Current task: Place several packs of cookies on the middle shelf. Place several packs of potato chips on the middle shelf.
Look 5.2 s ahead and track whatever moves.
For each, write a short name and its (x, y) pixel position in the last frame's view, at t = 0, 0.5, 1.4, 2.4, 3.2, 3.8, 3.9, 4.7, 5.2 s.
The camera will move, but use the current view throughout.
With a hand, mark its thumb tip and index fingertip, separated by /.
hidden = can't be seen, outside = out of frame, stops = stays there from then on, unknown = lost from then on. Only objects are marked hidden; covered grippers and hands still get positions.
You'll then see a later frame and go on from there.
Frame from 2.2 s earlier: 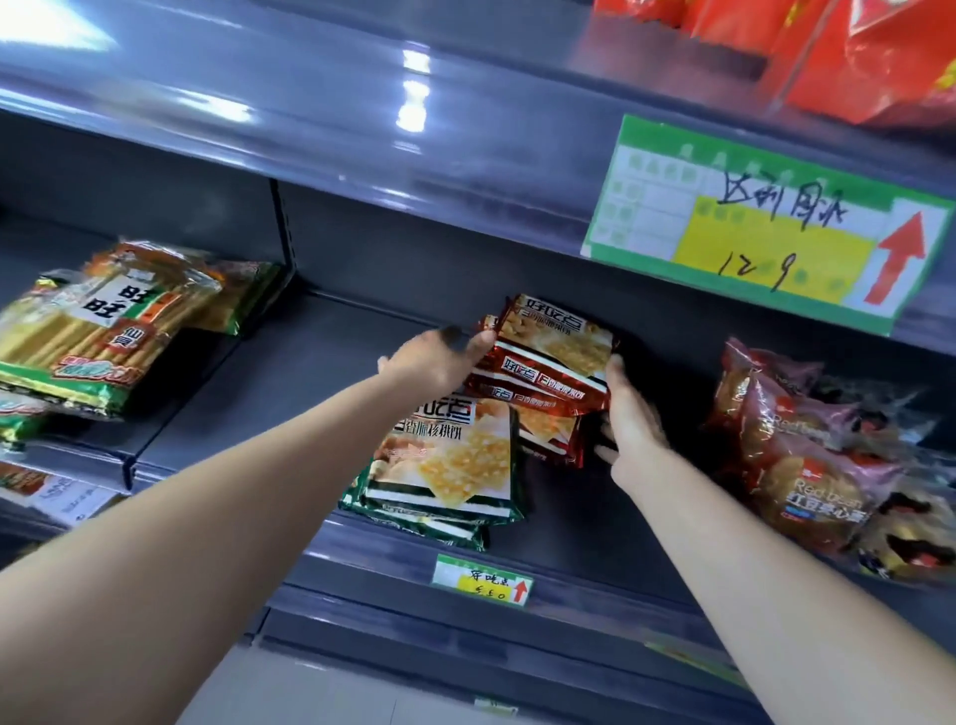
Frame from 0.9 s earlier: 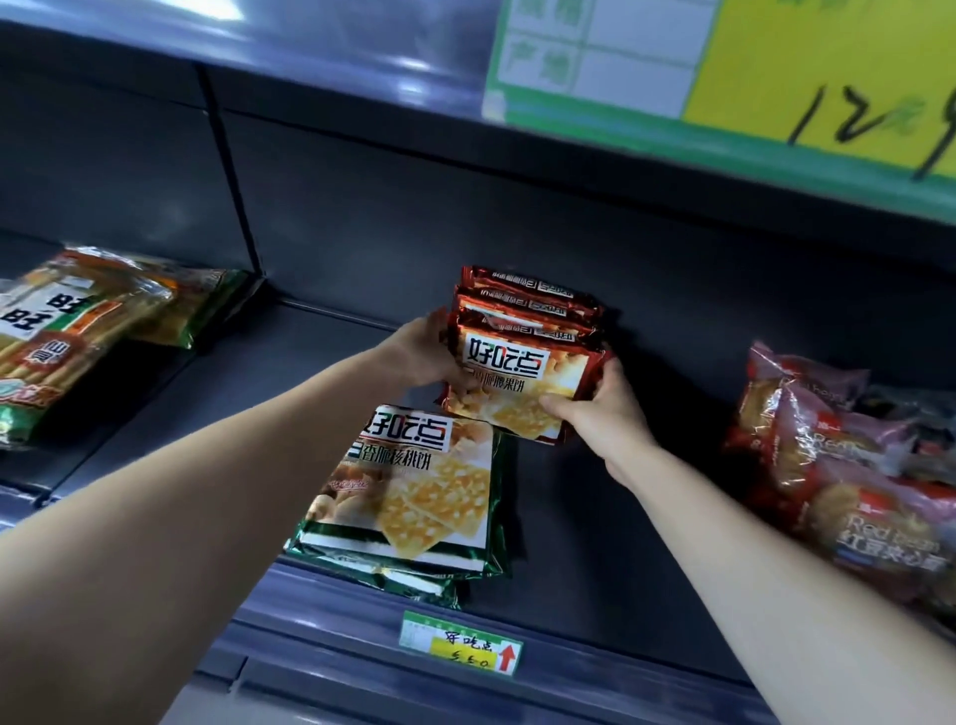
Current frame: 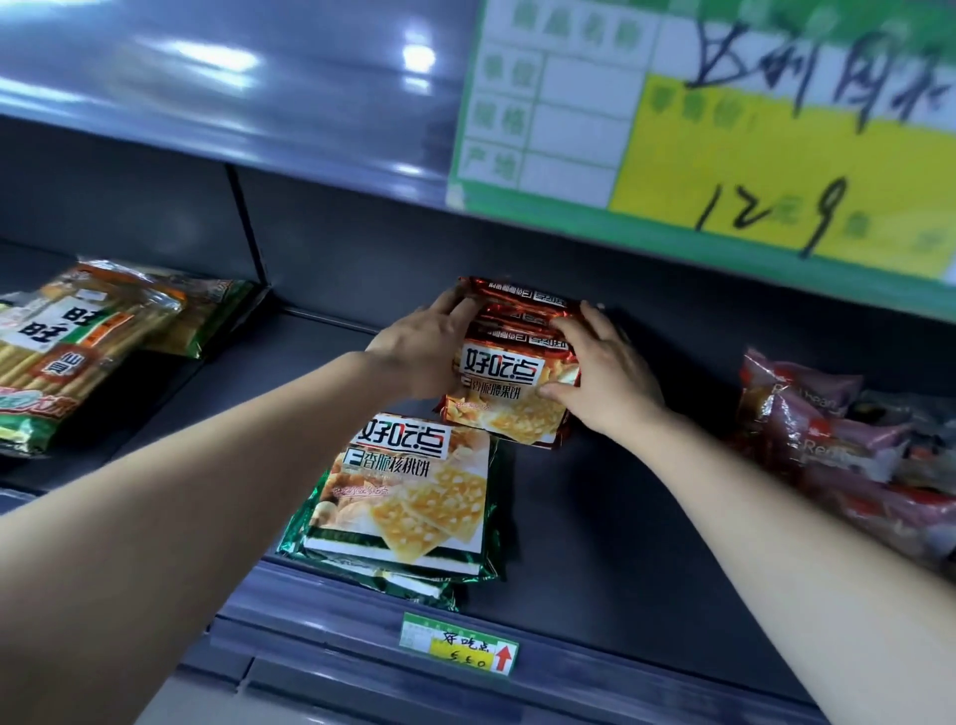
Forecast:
stack of red cookie packs: (512, 366) (510, 346) stops
stack of green cookie packs: (403, 498) (406, 495) (497, 440) (489, 435) (478, 431) (511, 440) stops
bunch of yellow rice cracker packs: (67, 347) (67, 347) (67, 347) (67, 347) (67, 347) (67, 347) (67, 347) (40, 343) (39, 378)
left hand: (464, 392)/(483, 289) (370, 500)/(387, 419) (467, 447)/(487, 338) (456, 450)/(479, 325) (375, 461)/(398, 336) (22, 494)/(57, 382) outside/(1, 374) outside outside
right hand: (538, 385)/(554, 313) (437, 476)/(489, 432) (517, 461)/(556, 352) (530, 463)/(530, 343) (504, 471)/(503, 367) (207, 476)/(209, 398) (154, 467)/(165, 390) outside/(40, 317) (151, 319)/(222, 309)

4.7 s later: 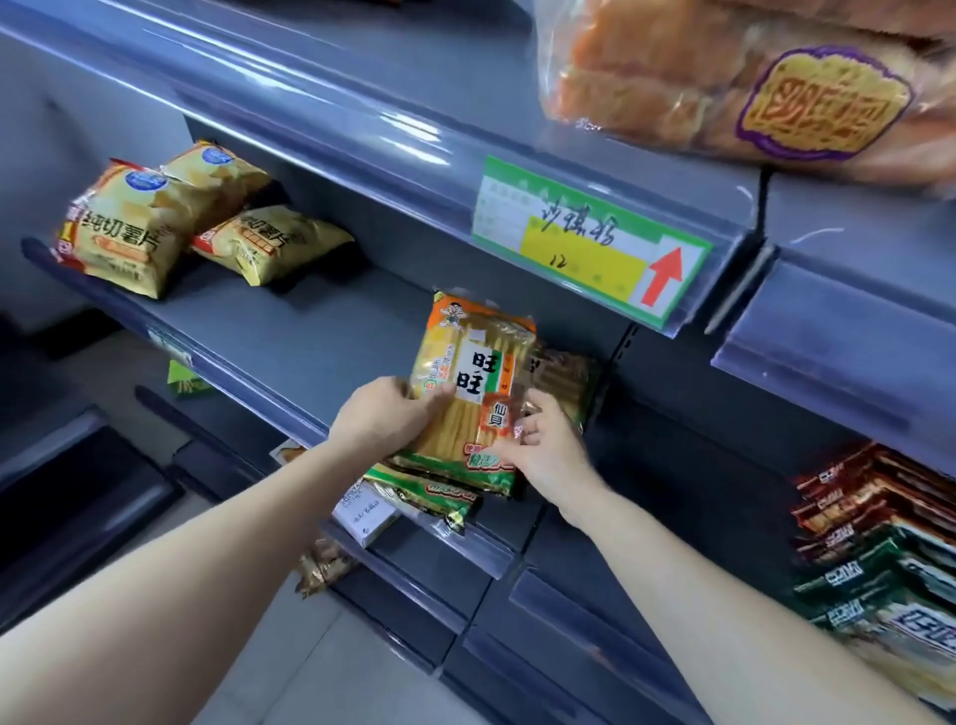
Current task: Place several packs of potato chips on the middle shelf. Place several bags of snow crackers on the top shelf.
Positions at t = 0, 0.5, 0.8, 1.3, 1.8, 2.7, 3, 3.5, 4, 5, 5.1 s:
bunch of yellow rice cracker packs: (466, 393) (447, 415) (444, 406) (477, 381) (467, 373) (507, 356) (497, 365) (515, 340) (516, 329) (515, 325) (515, 319)
left hand: (455, 380)/(417, 414) (438, 419)/(420, 427) (433, 428)/(421, 430) (464, 408)/(475, 403) (455, 395)/(465, 395) (473, 392)/(485, 333) (459, 397)/(480, 318) (474, 374)/(482, 296) (456, 386)/(460, 332) (454, 365)/(453, 326) (457, 358)/(457, 323)
right hand: (487, 442)/(514, 393) (552, 393)/(589, 388) (537, 409)/(548, 408) (547, 452)/(539, 441) (524, 471)/(519, 438) (504, 408)/(539, 379) (486, 412)/(551, 374) (483, 395)/(541, 364) (484, 396)/(538, 365) (513, 379)/(546, 352) (519, 375)/(547, 348)

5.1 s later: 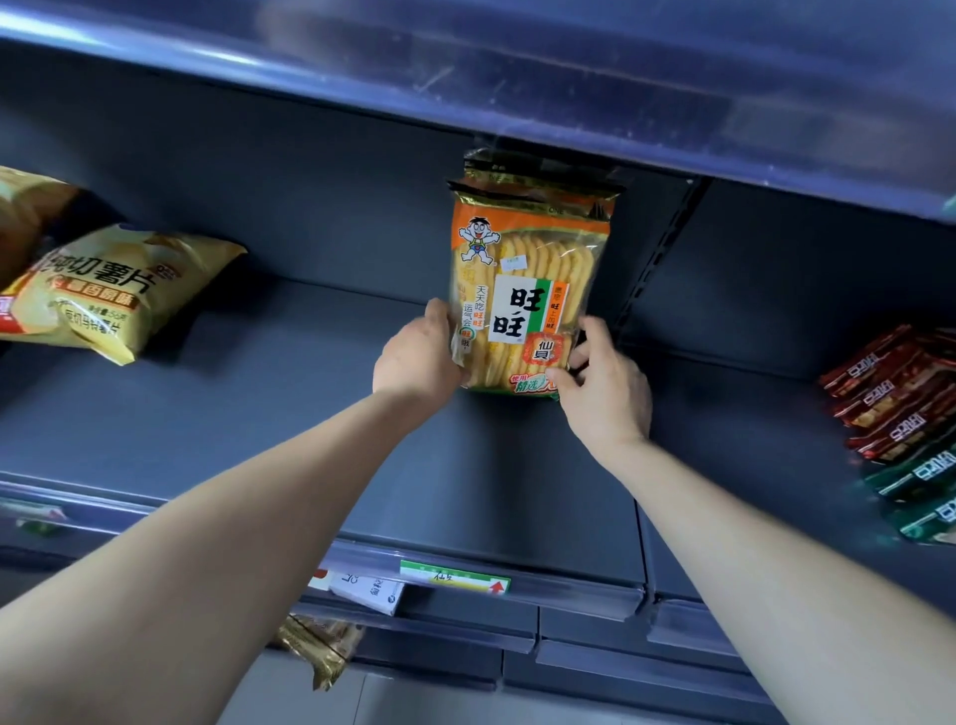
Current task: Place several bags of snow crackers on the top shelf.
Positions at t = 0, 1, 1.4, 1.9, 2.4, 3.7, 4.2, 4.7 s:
bunch of yellow rice cracker packs: (521, 302) (517, 323) stops
yellow potato chip bag: (117, 288) (117, 288) (117, 288) (117, 288) (115, 291) (118, 254) (132, 248) (125, 257)
left hand: (462, 372)/(446, 327) (337, 448)/(340, 401) (102, 436)/(126, 400) outside outside outside outside outside
right hand: (550, 369)/(573, 327) (503, 446)/(514, 428) (336, 434)/(345, 399) (114, 324)/(159, 352) (124, 336)/(149, 349) (170, 292)/(165, 278) (174, 320)/(172, 309) (117, 286)/(154, 268)

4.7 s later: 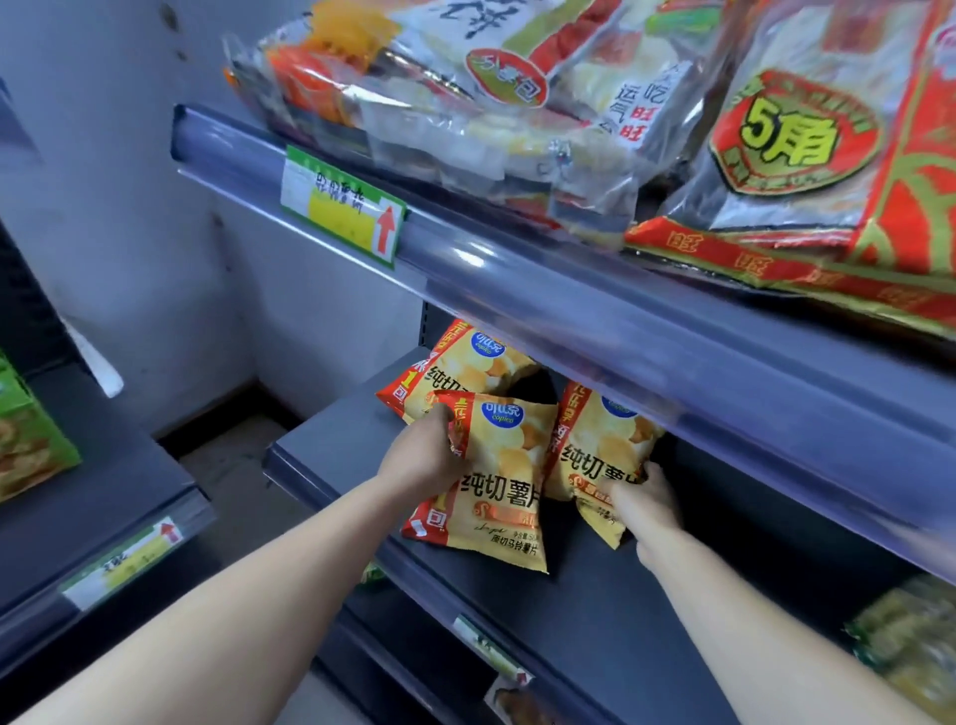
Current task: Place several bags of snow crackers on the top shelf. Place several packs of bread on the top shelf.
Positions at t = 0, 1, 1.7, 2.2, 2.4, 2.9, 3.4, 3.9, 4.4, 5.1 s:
yellow potato chip bag: (602, 460) (613, 485) stops
red snow cracker bag: (829, 164) (829, 164) outside outside outside outside outside outside stops
orange and clear snow cracker bag: (478, 90) (478, 90) (478, 90) (469, 42) (463, 32) (466, 18) outside outside outside outside
left hand: (470, 457)/(454, 420) (616, 477)/(591, 468) (836, 245)/(859, 153) (586, 182)/(586, 150) (585, 139)/(584, 130) (586, 160)/(573, 147) (595, 142)/(583, 141) (578, 94)/(580, 112) outside (795, 157)/(789, 102)
right hand: (598, 486)/(614, 472) outside/(742, 647) outside outside outside (754, 215)/(745, 208) (893, 200)/(866, 249) (667, 161)/(732, 138) (601, 72)/(590, 81) outside

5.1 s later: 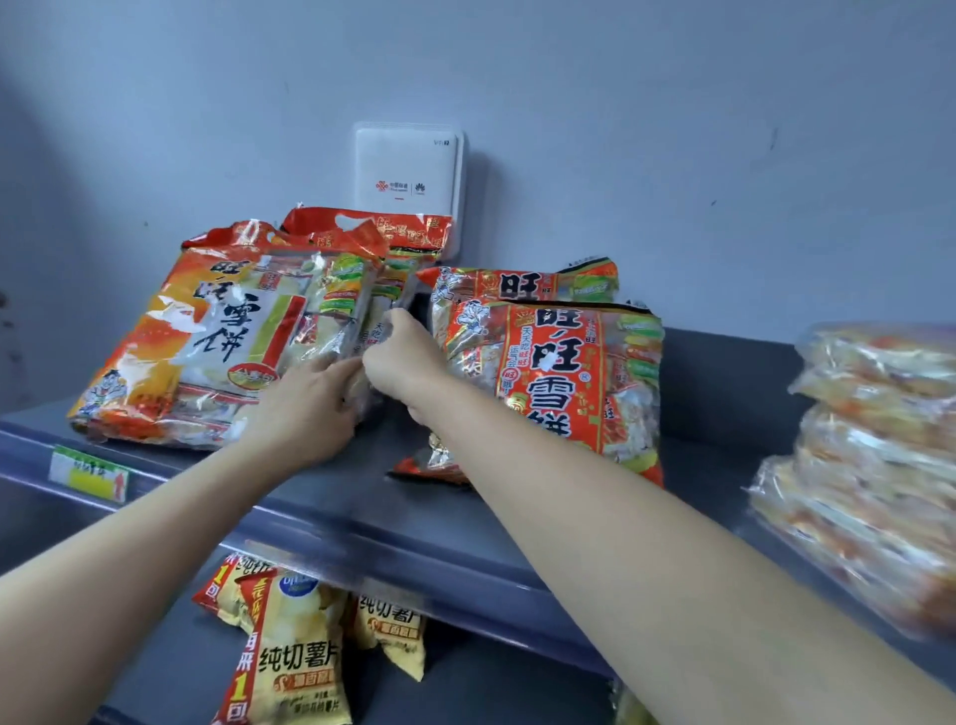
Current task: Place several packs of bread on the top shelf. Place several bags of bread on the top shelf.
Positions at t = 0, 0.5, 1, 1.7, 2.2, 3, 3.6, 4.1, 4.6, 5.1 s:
orange and clear snow cracker bag: (232, 336) (228, 402) (228, 402) hidden hidden hidden hidden hidden hidden hidden
left hand: (356, 399)/(361, 369) (551, 414)/(556, 381) (657, 518)/(664, 495) outside outside outside outside outside outside outside
right hand: (379, 349)/(389, 313) (680, 406)/(672, 370) (841, 548)/(792, 520) outside outside outside outside outside outside outside

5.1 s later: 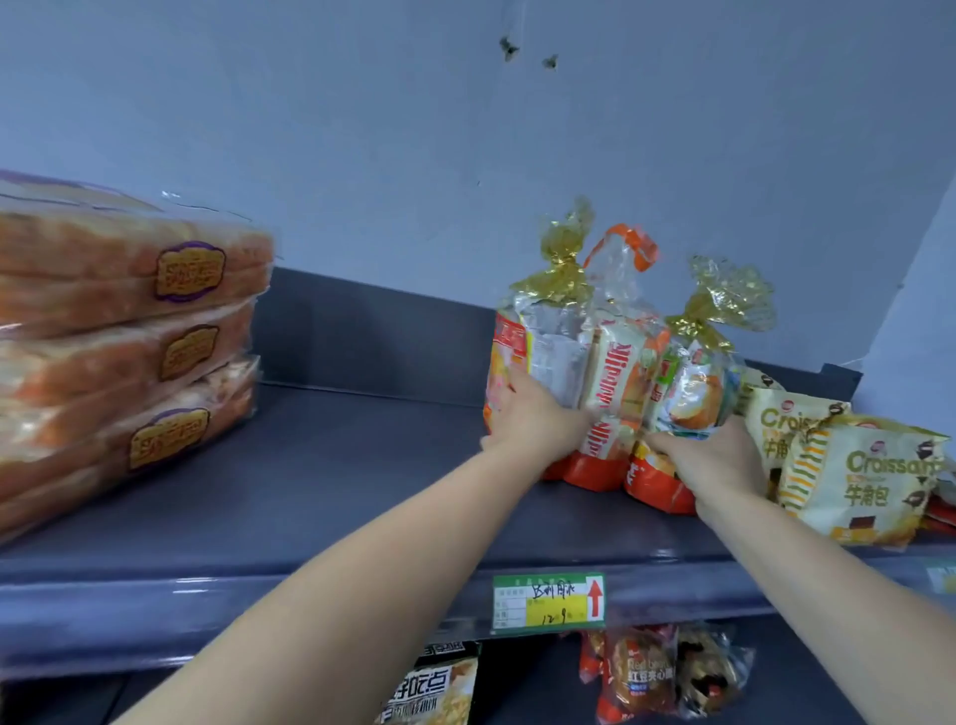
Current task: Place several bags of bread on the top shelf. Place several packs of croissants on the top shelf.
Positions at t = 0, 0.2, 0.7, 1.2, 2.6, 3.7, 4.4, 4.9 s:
white and pink bread bag with gold tie: (538, 366) (459, 342) (419, 356) (430, 366) stops
orange bread bag with orange handle: (615, 396) (528, 382) (503, 366) (553, 358) stops
green bread bag with gold tie: (687, 419) (603, 408) (567, 407) (606, 399) stops
bunch of cream croissant packs: (859, 478) (859, 478) (859, 478) (859, 478) (791, 475) (779, 469) (750, 465) (716, 451)
orange snack bag with cartoon bee: outside outside outside outside outside outside (953, 485) (925, 478)
left hand: (601, 401)/(507, 364) (511, 318)/(429, 347) (526, 316)/(467, 254) (864, 432)/(812, 349) (868, 495)/(829, 399) (856, 498)/(812, 400) (781, 501)/(754, 385) (790, 456)/(787, 433)
right hand: (639, 430)/(699, 421) (570, 418)/(628, 407) (564, 420)/(599, 392) (904, 407)/outside (860, 510)/(879, 484) outside (915, 467)/(902, 458) (898, 467)/(872, 448)

